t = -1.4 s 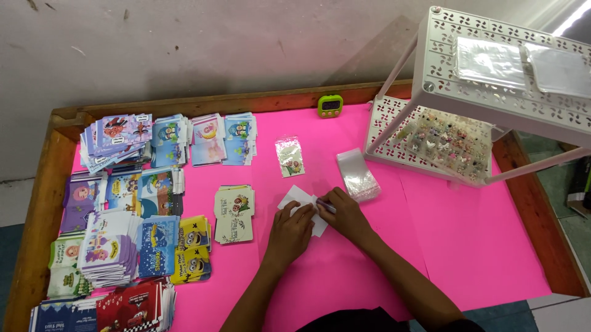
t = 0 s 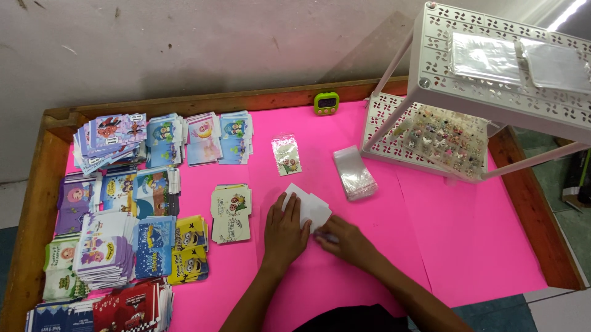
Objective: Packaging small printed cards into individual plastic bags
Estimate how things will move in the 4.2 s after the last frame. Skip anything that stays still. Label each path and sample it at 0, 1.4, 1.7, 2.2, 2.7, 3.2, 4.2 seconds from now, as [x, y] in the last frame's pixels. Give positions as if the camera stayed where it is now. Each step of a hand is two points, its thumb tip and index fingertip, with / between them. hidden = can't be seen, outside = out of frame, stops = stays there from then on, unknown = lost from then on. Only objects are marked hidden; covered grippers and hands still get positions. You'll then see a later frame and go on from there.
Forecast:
small purple glue stick: [326, 237] [328, 229] [335, 216] [326, 206] [320, 202] [331, 217] [326, 207]
right hand: [317, 239]/[320, 233] [321, 230]/[325, 225] [327, 217]/[332, 213] [317, 206]/[322, 201] [311, 202]/[315, 196] [325, 217]/[330, 212] [317, 207]/[322, 203]

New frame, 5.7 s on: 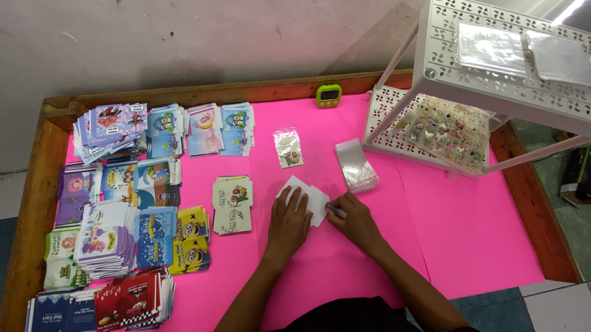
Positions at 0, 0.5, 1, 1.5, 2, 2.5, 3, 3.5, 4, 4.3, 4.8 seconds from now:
small purple glue stick: [336, 210] [333, 208] [323, 195] [329, 200] [334, 217] [331, 212] [320, 195] [327, 200] [332, 221] [327, 227] [318, 191]
right hand: [328, 210]/[331, 206] [324, 209]/[329, 204] [315, 195]/[321, 191] [320, 200]/[325, 195] [325, 218]/[328, 212] [323, 213]/[327, 208] [313, 195]/[317, 190] [318, 200]/[323, 195] [324, 221]/[327, 216] [319, 228]/[321, 223] [311, 191]/[315, 187]

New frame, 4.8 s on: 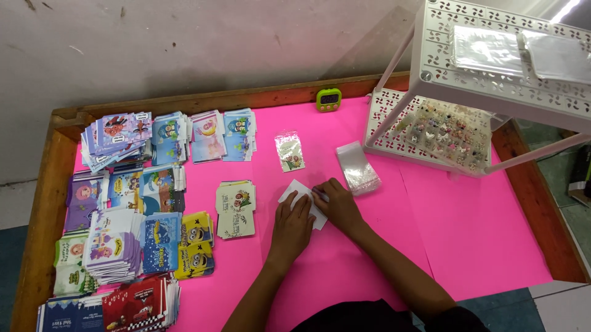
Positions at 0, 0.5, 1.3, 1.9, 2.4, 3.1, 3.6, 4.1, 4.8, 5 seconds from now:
small purple glue stick: [320, 195] [318, 194] [341, 214] [329, 201] [321, 196] [328, 233] [323, 236] [319, 195] [327, 202] [335, 220]
right hand: [313, 194]/[317, 190] [312, 194]/[316, 190] [332, 215]/[336, 210] [321, 201]/[326, 196] [313, 196]/[317, 191] [319, 232]/[321, 229] [316, 235]/[317, 231] [311, 194]/[316, 190] [318, 202]/[322, 197] [327, 220]/[331, 216]

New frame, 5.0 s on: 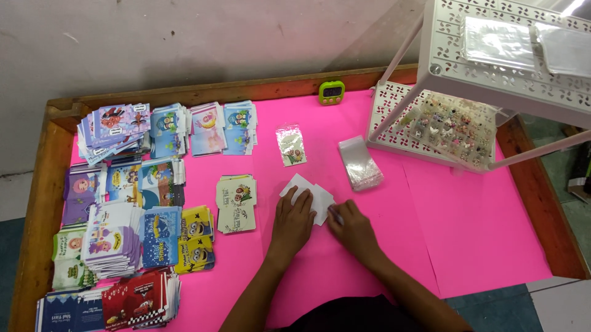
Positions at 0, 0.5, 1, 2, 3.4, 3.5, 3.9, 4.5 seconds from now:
small purple glue stick: [336, 216] [338, 212] [325, 192] [336, 217] [318, 186] [324, 181] [334, 161] [335, 153]
left hand: [314, 211]/[311, 196] [314, 211]/[311, 197] [314, 212]/[311, 196] [314, 212]/[311, 197] [313, 212]/[312, 195] [313, 213]/[313, 198] [310, 214]/[319, 202] [318, 227]/[320, 206]
right hand: [328, 216]/[333, 212] [330, 213]/[333, 209] [316, 192]/[320, 188] [331, 217]/[333, 212] [312, 187]/[316, 181] [314, 182]/[320, 175] [325, 163]/[335, 153] [325, 163]/[340, 140]

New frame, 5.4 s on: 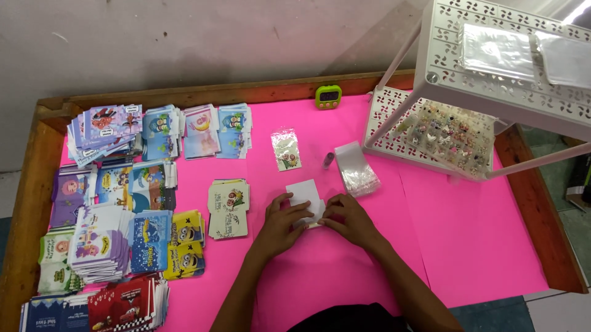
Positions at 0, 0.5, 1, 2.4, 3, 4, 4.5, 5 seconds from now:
left hand: [305, 225]/[311, 216] [303, 225]/[310, 224] [304, 226]/[313, 222] [306, 228]/[311, 226] [302, 227]/[311, 225] [296, 232]/[308, 225] stops
right hand: [321, 221]/[324, 218] [320, 220]/[326, 216] [321, 222]/[325, 216] [321, 222]/[324, 212] [320, 222]/[323, 213] [328, 224]/[326, 211] [305, 232]/[314, 242] [312, 231]/[320, 239]

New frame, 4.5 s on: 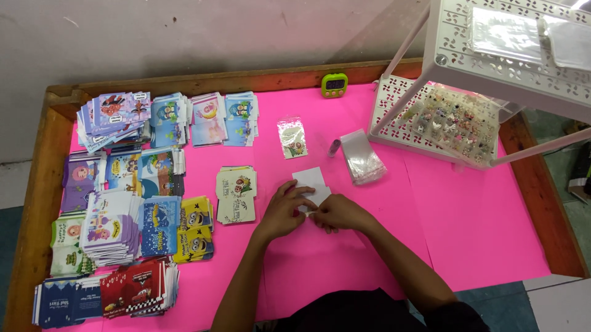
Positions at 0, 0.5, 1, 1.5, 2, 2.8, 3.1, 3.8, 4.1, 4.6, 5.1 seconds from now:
white paper envelope card: [312, 192] [312, 192] [313, 192] [312, 192] [312, 192] [312, 192] [308, 203] stops
left hand: [301, 217]/[314, 209] [301, 216]/[313, 209] [301, 217]/[312, 209] [302, 217]/[313, 202] [301, 217]/[313, 201] [313, 209]/[313, 194] [313, 206]/[306, 202] [322, 204]/[316, 192] [318, 205]/[318, 195] [315, 205]/[317, 194] [313, 205]/[317, 195]
right hand: [313, 217]/[321, 227] [319, 217]/[328, 224] [337, 209]/[344, 217] [314, 217]/[323, 224] [320, 214]/[327, 222] [338, 196]/[339, 194] [326, 203]/[326, 183] [323, 205]/[325, 189] [330, 199]/[324, 189] [333, 203]/[326, 195] [333, 206]/[324, 193]

